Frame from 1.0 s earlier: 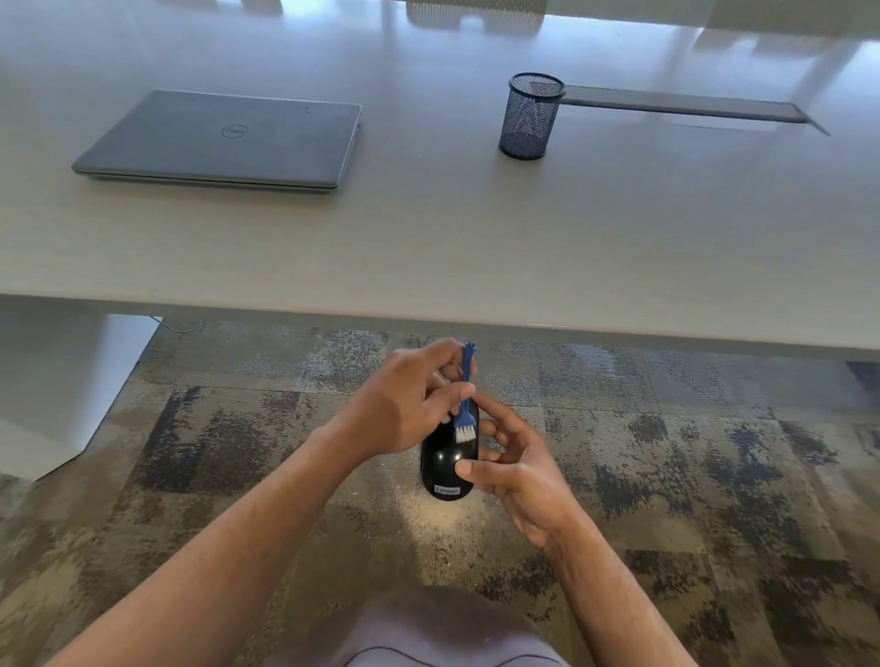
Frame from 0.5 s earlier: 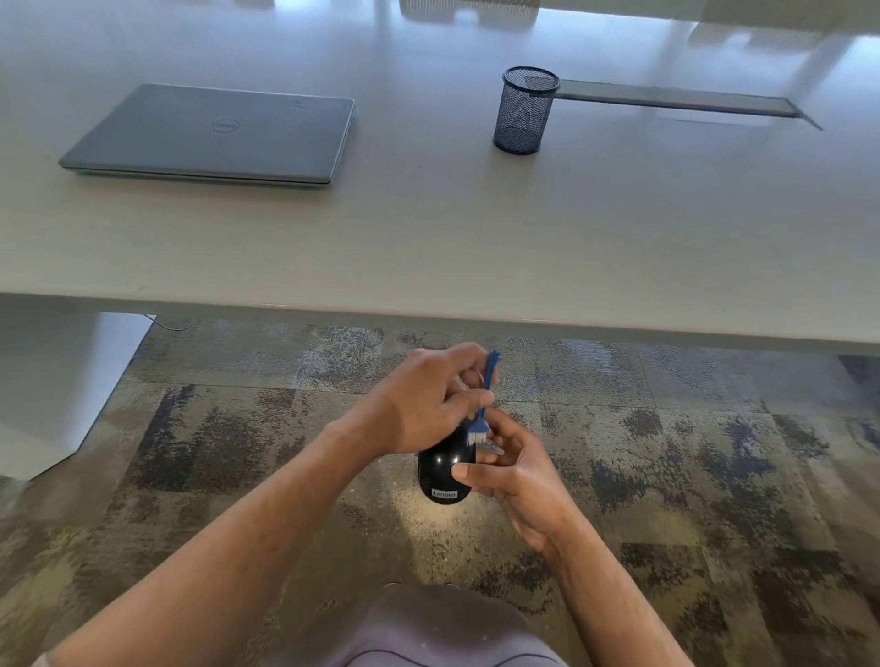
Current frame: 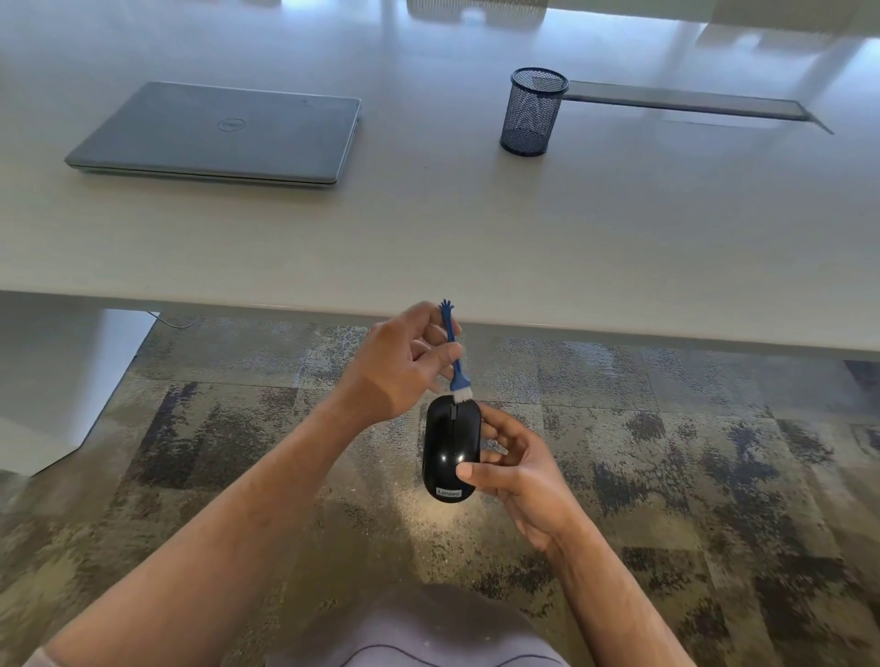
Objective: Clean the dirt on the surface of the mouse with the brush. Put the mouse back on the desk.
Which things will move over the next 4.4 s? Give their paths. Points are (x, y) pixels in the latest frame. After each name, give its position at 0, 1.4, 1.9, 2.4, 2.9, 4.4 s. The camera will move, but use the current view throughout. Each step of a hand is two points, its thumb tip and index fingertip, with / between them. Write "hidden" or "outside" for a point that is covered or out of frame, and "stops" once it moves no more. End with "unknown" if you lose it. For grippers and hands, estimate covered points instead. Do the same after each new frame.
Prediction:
black computer mouse: (451, 448) (451, 447) (454, 440) (446, 427) (429, 410) (441, 179)
small blue brush: (454, 353) (450, 369) (436, 360) (402, 336) (390, 300) (392, 137)
left hand: (457, 346)/(457, 334) (446, 360)/(447, 346) (433, 351)/(434, 339) (401, 329)/(397, 320) (391, 294)/(385, 281) (387, 127)/(380, 120)
right hand: (456, 482)/(461, 412) (458, 479)/(459, 409) (461, 473)/(463, 405) (451, 458)/(454, 392) (432, 441)/(437, 370) (446, 185)/(446, 159)

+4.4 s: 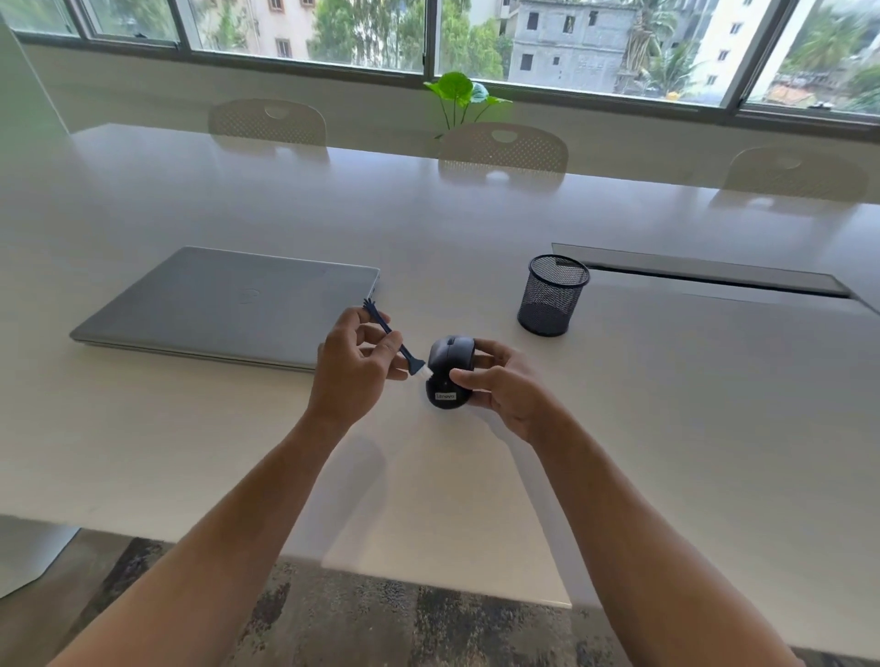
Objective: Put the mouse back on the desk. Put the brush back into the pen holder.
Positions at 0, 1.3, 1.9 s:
small blue brush: (396, 341) (506, 248) (554, 253)
left hand: (392, 331)/(385, 325) (506, 244)/(504, 237) (559, 248)/(554, 250)
right hand: (454, 383)/(456, 350) (498, 366)/(515, 357) (496, 366)/(513, 354)

